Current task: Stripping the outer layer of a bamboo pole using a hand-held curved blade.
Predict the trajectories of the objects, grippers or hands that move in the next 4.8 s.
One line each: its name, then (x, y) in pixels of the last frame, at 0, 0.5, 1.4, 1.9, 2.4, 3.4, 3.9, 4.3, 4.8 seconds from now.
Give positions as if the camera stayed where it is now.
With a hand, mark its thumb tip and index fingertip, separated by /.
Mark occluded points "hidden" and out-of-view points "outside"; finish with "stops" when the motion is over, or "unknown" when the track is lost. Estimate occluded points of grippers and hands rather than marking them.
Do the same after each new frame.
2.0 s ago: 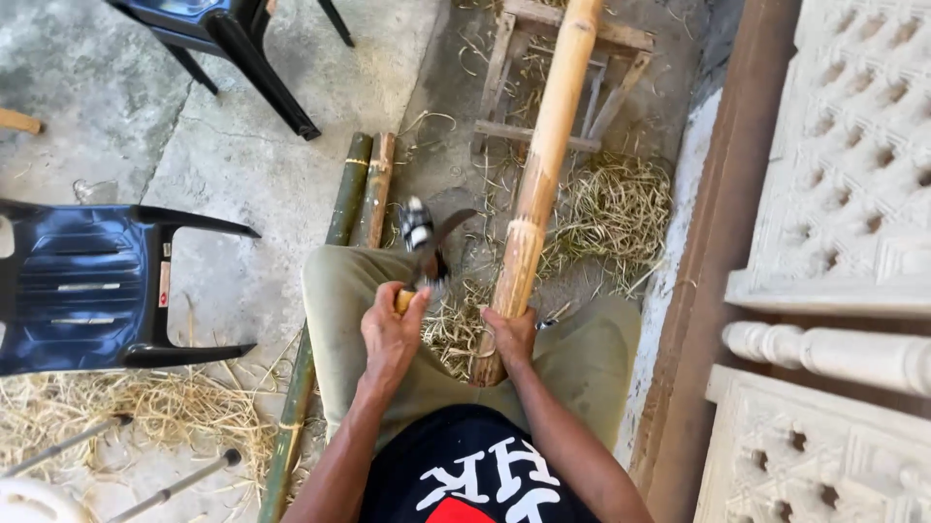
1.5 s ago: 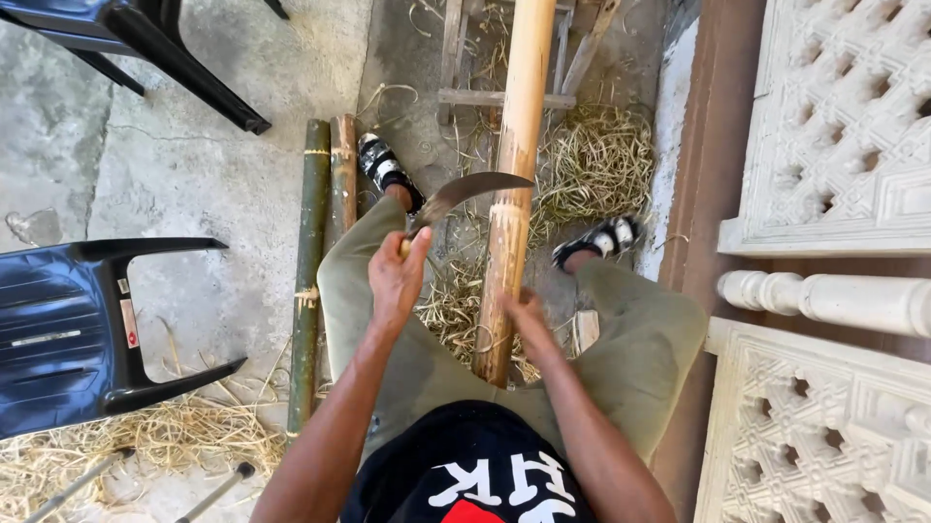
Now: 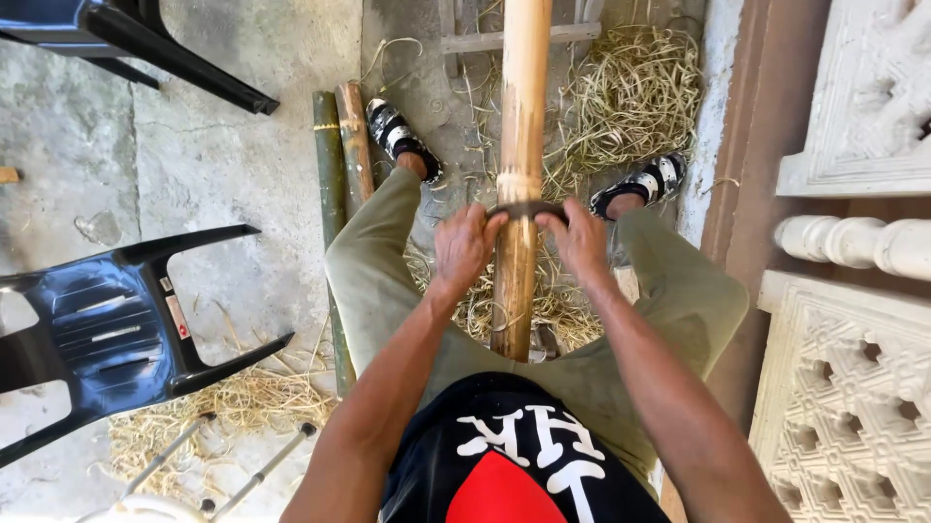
curved blade with wooden handle: (519, 209) (508, 216) (509, 167) (508, 302) (513, 75) (505, 284) (512, 86) (511, 111) (506, 216)
left hand: (505, 216)/(483, 225) (490, 223)/(468, 233) (494, 176)/(472, 179) (494, 306)/(477, 302) (498, 81)/(475, 90) (494, 285)/(473, 287) (498, 92)/(474, 101) (501, 116)/(477, 118) (495, 225)/(473, 226)
right hand: (539, 215)/(553, 222) (532, 223)/(537, 222) (528, 178)/(542, 172) (541, 324)/(541, 316) (537, 82)/(543, 85) (534, 291)/(525, 287) (536, 90)/(538, 88) (533, 117)/(537, 115) (527, 222)/(527, 221)

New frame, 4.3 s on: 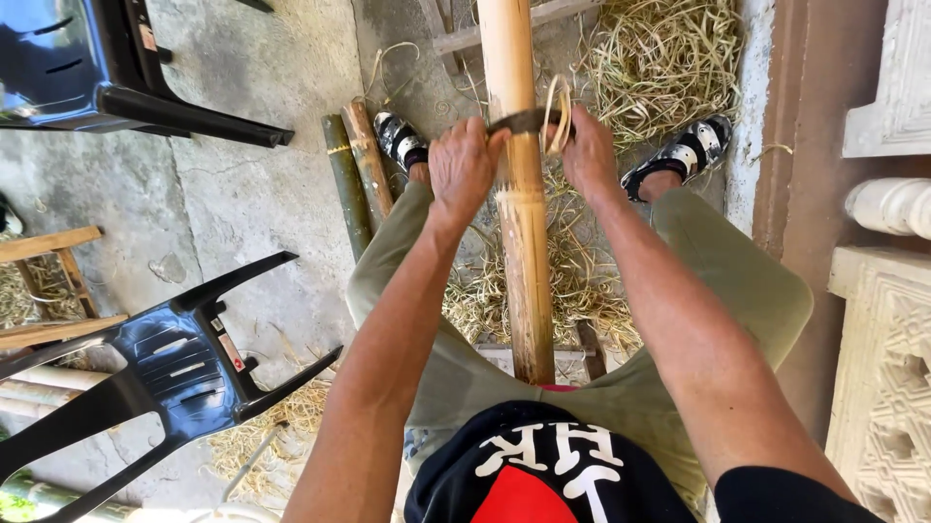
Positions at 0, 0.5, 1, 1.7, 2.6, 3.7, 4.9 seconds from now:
curved blade with wooden handle: (519, 122) (529, 238) (524, 218) (531, 343) (539, 308) (533, 293) (530, 263)
left hand: (506, 131)/(481, 137) (515, 253)/(491, 256) (509, 234)/(488, 243) (516, 356)/(501, 345) (519, 329)/(501, 324) (513, 311)/(496, 306) (512, 274)/(499, 272)
right hand: (545, 123)/(551, 118) (554, 238)/(556, 235) (551, 221)/(554, 214) (562, 344)/(564, 349) (600, 310)/(594, 303) (573, 294)/(600, 298) (560, 273)/(586, 276)

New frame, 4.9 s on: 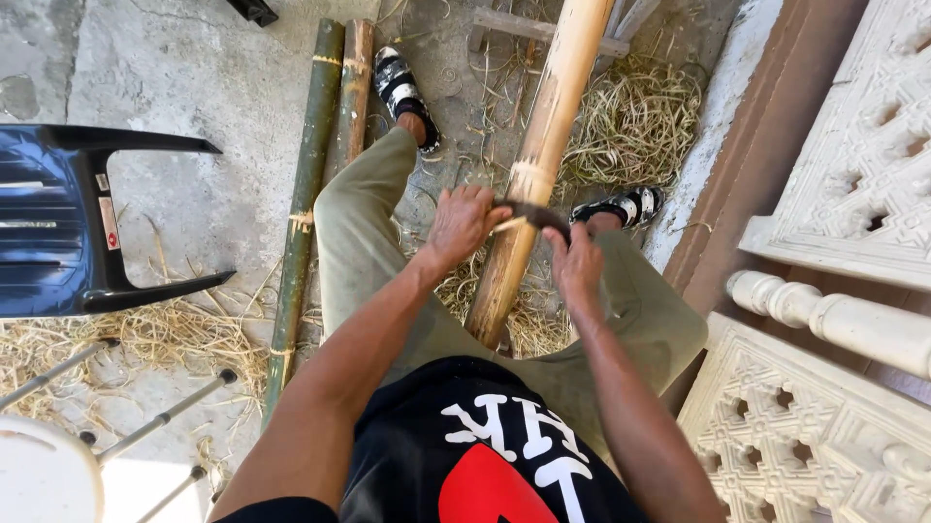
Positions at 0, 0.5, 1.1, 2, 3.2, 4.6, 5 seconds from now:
curved blade with wooden handle: (524, 211) (518, 198) (555, 108) (512, 218) (507, 240) (544, 180) (510, 287)
left hand: (510, 213)/(492, 210) (500, 198)/(477, 203) (539, 104)/(521, 101) (481, 214)/(479, 211) (484, 242)/(473, 236) (524, 187)/(510, 182) (489, 286)/(481, 271)
right hand: (547, 228)/(563, 240) (540, 218)/(546, 223) (581, 126)/(599, 140) (532, 240)/(546, 256) (531, 258)/(555, 271) (565, 195)/(587, 202) (528, 308)/(536, 314)

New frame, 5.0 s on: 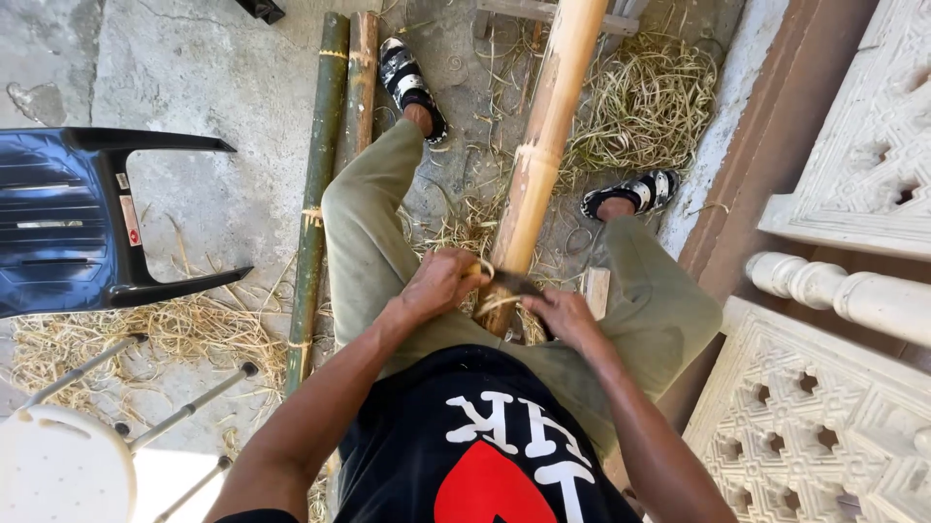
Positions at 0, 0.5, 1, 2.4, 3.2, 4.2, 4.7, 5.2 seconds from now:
curved blade with wooden handle: (506, 280) (523, 227) (519, 254) (465, 229) (444, 199) (407, 160) (541, 90) outside
pale, partly stripped bamboo pole: (548, 125) (548, 125) (548, 125) (542, 94) (543, 113) (560, 128) (551, 129) (551, 129)
left hand: (485, 277)/(477, 264) (502, 233)/(488, 223) (495, 260)/(484, 253) (461, 247)/(436, 245) (444, 239)/(429, 240) (425, 174)/(395, 164) (511, 102)/(498, 114) (575, 1)/(553, 10)
right hand: (525, 302)/(534, 308) (546, 242)/(558, 251) (539, 267)/(551, 269) (481, 271)/(520, 263) (486, 277)/(487, 267) (504, 245)/(530, 244) (634, 74)/(645, 65) (614, 15)/(641, 34)

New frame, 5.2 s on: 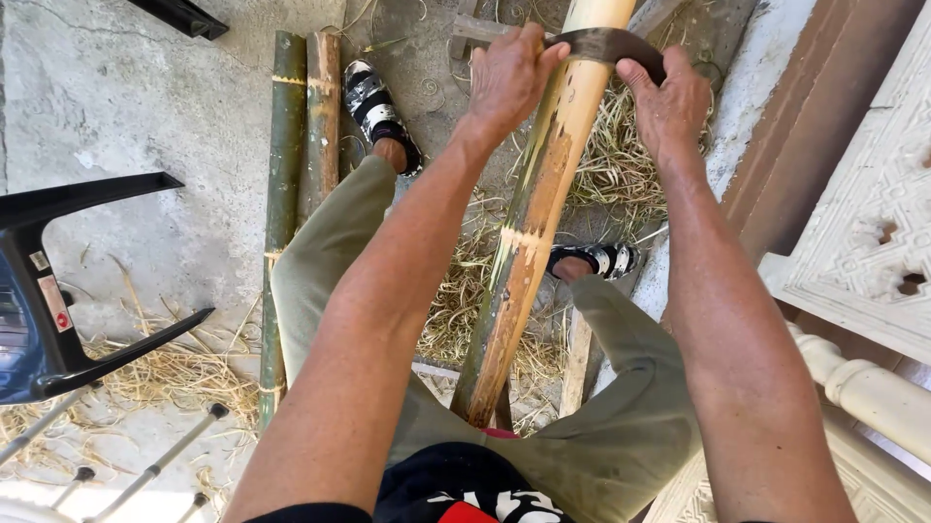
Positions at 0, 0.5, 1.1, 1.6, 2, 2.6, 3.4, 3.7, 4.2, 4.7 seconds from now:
curved blade with wooden handle: (589, 44) (540, 177) (497, 330) (550, 152) (565, 106) (527, 267) (555, 142) (568, 104) (533, 237) (493, 377)
left hand: (567, 49)/(541, 54) (521, 185)/(499, 188) (472, 341)/(454, 338) (529, 160)/(507, 160) (543, 111)/(516, 116) (504, 278)/(481, 275) (532, 150)/(506, 154) (550, 108)/(524, 109) (515, 248)/(492, 245) (480, 380)/(463, 364)
right hand: (615, 68)/(647, 84) (570, 192)/(595, 203) (522, 346)/(544, 354) (581, 168)/(598, 176) (594, 122)/(616, 133) (554, 283)/(575, 283) (582, 154)/(595, 165) (590, 117)/(611, 132) (557, 252)/(575, 254) (515, 382)/(525, 392)

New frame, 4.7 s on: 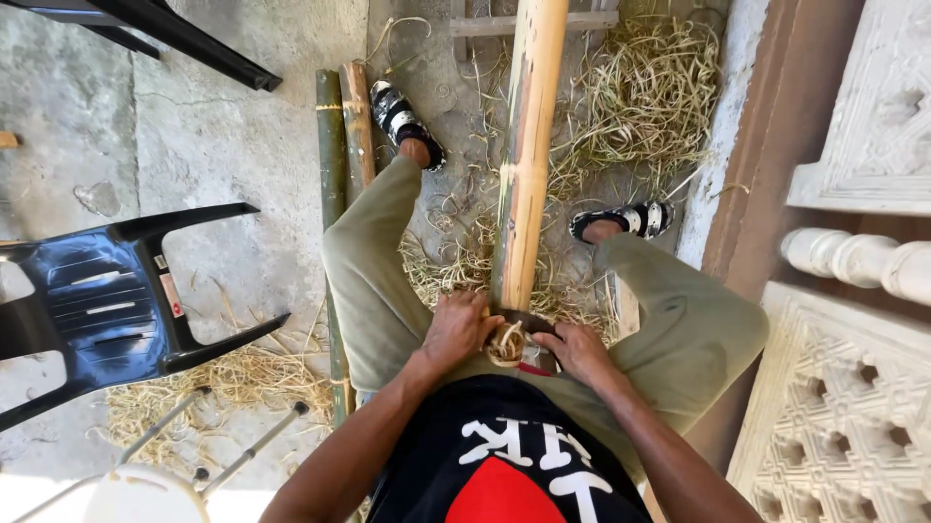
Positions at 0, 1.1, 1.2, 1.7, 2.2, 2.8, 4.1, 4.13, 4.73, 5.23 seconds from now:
curved blade with wooden handle: (516, 318) (532, 155) (532, 163) (517, 322) (545, 50) (534, 173) (523, 308) (523, 320) (440, 234) (440, 232)
left hand: (500, 313)/(484, 302) (517, 165)/(496, 165) (517, 172)/(497, 170) (501, 319)/(489, 307) (530, 58)/(508, 53) (519, 180)/(500, 177) (503, 313)/(489, 304) (501, 319)/(488, 308) (405, 276)/(403, 279) (405, 275)/(404, 288)
right hand: (541, 327)/(554, 339) (550, 162)/(567, 164) (549, 172)/(566, 171) (531, 330)/(547, 340) (569, 55)/(583, 64) (551, 181)/(568, 183) (553, 316)/(564, 321) (553, 320)/(564, 322) outside outside

